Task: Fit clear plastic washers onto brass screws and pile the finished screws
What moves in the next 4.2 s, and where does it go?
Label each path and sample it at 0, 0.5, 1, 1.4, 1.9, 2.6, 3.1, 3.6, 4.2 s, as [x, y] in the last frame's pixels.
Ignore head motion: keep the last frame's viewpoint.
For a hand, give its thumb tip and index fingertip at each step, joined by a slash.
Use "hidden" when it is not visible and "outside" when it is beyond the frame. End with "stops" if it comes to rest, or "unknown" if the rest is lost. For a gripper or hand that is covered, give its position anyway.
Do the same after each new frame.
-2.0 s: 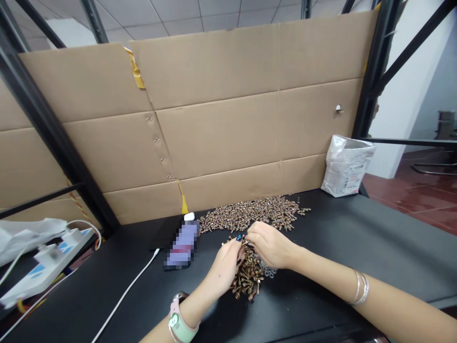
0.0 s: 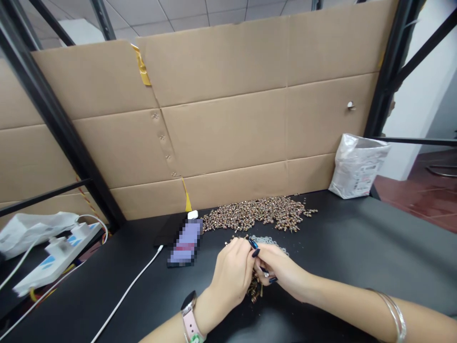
brass screw: [253, 250] [254, 244] [257, 250] [257, 248] [259, 251] [263, 230] hidden hidden hidden
left hand: [252, 250]/[252, 263] [253, 251]/[259, 263] [258, 256]/[258, 267] [256, 253]/[256, 266] [259, 253]/[257, 265] [241, 242]/[242, 249] [241, 252]/[245, 246] [242, 250]/[247, 245] [249, 247]/[248, 245]
right hand: [251, 247]/[259, 262] [260, 250]/[257, 262] [258, 245]/[261, 259] [261, 248]/[261, 261] [256, 245]/[262, 257] [269, 232]/[264, 233] [260, 225]/[253, 223] [260, 226]/[254, 225] [256, 234]/[256, 232]

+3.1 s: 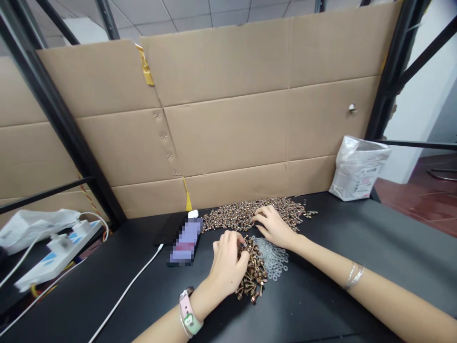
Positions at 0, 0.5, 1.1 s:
right hand: [260, 226]/[253, 224] [259, 227]/[254, 226] [256, 234]/[256, 232]

